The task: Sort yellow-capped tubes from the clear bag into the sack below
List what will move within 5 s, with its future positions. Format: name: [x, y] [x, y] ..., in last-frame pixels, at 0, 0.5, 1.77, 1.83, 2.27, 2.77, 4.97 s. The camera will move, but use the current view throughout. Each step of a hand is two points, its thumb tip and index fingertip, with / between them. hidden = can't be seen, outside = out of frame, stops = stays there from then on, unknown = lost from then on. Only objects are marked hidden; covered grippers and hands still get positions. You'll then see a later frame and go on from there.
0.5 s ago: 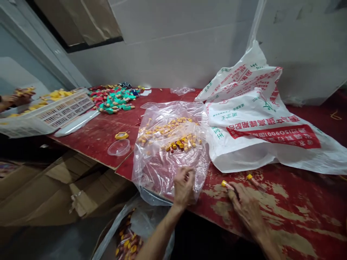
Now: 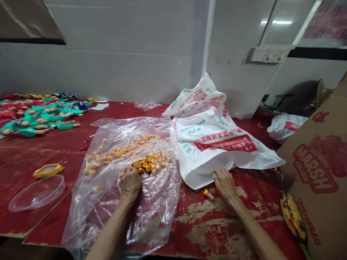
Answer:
yellow-capped clear tube: hidden [142, 194] [202, 207] [204, 204] [209, 197] stops
yellow-capped clear tube: hidden hidden hidden hidden hidden [166, 205] [201, 200]
left hand: [136, 173]/[140, 172] [142, 190]/[141, 190] [167, 195]/[171, 195] [151, 190]/[155, 188] [129, 177]/[128, 176] [165, 208]/[160, 205] [159, 210]/[155, 207]

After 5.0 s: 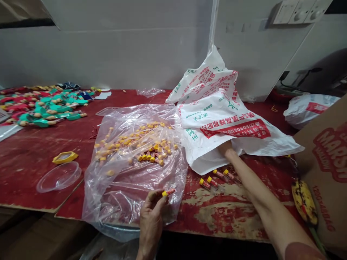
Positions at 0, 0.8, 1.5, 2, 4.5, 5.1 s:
yellow-capped clear tube: [169, 193] [199, 199] [207, 202] [205, 206] [204, 197] [204, 197]
yellow-capped clear tube: hidden hidden hidden hidden [164, 209] [206, 207]
left hand: [167, 195]/[162, 192] [193, 203]/[188, 198] [199, 209]/[194, 202] [199, 210]/[198, 201] [171, 208]/[168, 205] [198, 212]/[192, 207]
right hand: [218, 142]/[216, 139] [215, 204]/[206, 195] [221, 200]/[223, 193] [207, 212]/[202, 205] unknown

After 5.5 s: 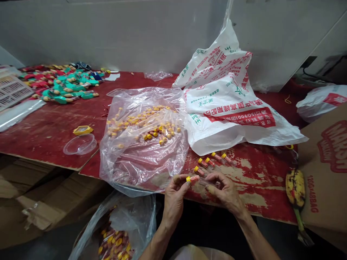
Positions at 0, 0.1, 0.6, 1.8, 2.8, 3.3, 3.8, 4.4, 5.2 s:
yellow-capped clear tube: hidden hidden hidden hidden [156, 161] [181, 182] [183, 180] [197, 181] [199, 187]
left hand: [191, 181]/[188, 178] [191, 181]/[188, 178] [193, 185]/[190, 180] [166, 164]/[171, 165] [156, 160]/[155, 158] [180, 184]/[179, 181] [180, 182]/[178, 177] [192, 183]/[189, 179] [193, 187]/[196, 180]
right hand: [207, 186]/[207, 181] [206, 187]/[205, 181] [216, 173]/[216, 166] [192, 182]/[189, 174] unknown

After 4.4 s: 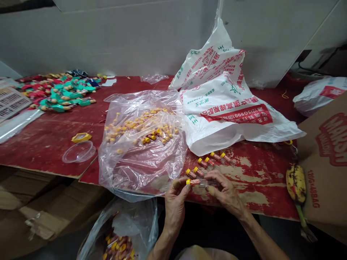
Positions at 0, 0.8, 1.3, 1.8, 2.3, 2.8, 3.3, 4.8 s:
yellow-capped clear tube: [201, 173] [201, 173] [201, 173] [201, 173] [201, 173] [201, 173] [201, 173] [227, 183]
yellow-capped clear tube: [193, 175] [193, 175] [193, 175] [193, 175] [193, 175] [199, 180] hidden [190, 189]
yellow-capped clear tube: [196, 182] [198, 189] [239, 192] [230, 188] [196, 189] [182, 193] [184, 189] [187, 191]
left hand: [191, 185]/[188, 180] [192, 188]/[195, 181] [198, 189]/[200, 187] [201, 176]/[202, 168] [194, 185]/[194, 179] [180, 179]/[180, 176] [189, 176]/[190, 182] [188, 173]/[191, 177]
right hand: [206, 185]/[204, 179] [198, 186]/[193, 184] [236, 185]/[238, 191] [236, 188]/[229, 190] [204, 192]/[199, 184] [198, 181]/[196, 177] unknown

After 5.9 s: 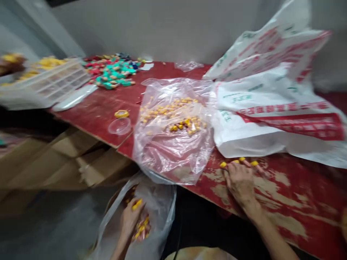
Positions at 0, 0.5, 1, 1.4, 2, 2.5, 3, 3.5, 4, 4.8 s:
yellow-capped clear tube: [260, 170] [260, 170] [260, 170] [260, 170] [260, 170] [260, 170] [260, 170] [260, 170] [260, 170] [260, 190]
yellow-capped clear tube: [247, 164] [247, 164] [247, 164] [247, 164] [247, 164] [247, 164] [249, 185] [261, 196] [223, 189] [219, 194]
yellow-capped clear tube: [239, 166] [239, 166] [239, 166] [238, 167] [252, 190] [227, 191] [219, 192] [225, 189] [221, 190] [217, 194]
yellow-capped clear tube: [228, 170] [264, 204] [250, 197] [219, 191] [218, 190] [220, 190] [215, 191] [220, 190] [217, 190] [213, 195]
left hand: [147, 201]/[144, 202] [176, 176]/[174, 171] [233, 186]/[231, 184] [225, 181]/[220, 177] [227, 182]/[222, 179] [226, 180]/[223, 177] [217, 179]/[218, 179] [228, 182]/[225, 178] [222, 183]/[219, 177] [218, 183]/[219, 181]
right hand: [228, 171]/[228, 168] [269, 201]/[267, 210] [252, 194]/[247, 196] [239, 170]/[239, 166] [253, 185]/[251, 191] [234, 184]/[230, 179] [250, 181]/[249, 185] [262, 189]/[265, 198] [233, 180]/[232, 178] [263, 186]/[260, 191]

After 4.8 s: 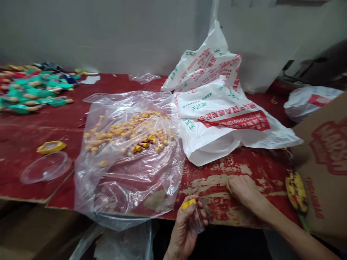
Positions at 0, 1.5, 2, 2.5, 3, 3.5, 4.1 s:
yellow-capped clear tube: [287, 152] hidden [280, 149] [244, 174] [231, 189] [213, 201] outside
right hand: [234, 184]/[233, 189] [205, 203]/[196, 195] [268, 152]/[270, 148] [246, 171]/[240, 174] [231, 186]/[228, 191] [213, 199]/[211, 201] [213, 190]/[206, 186]

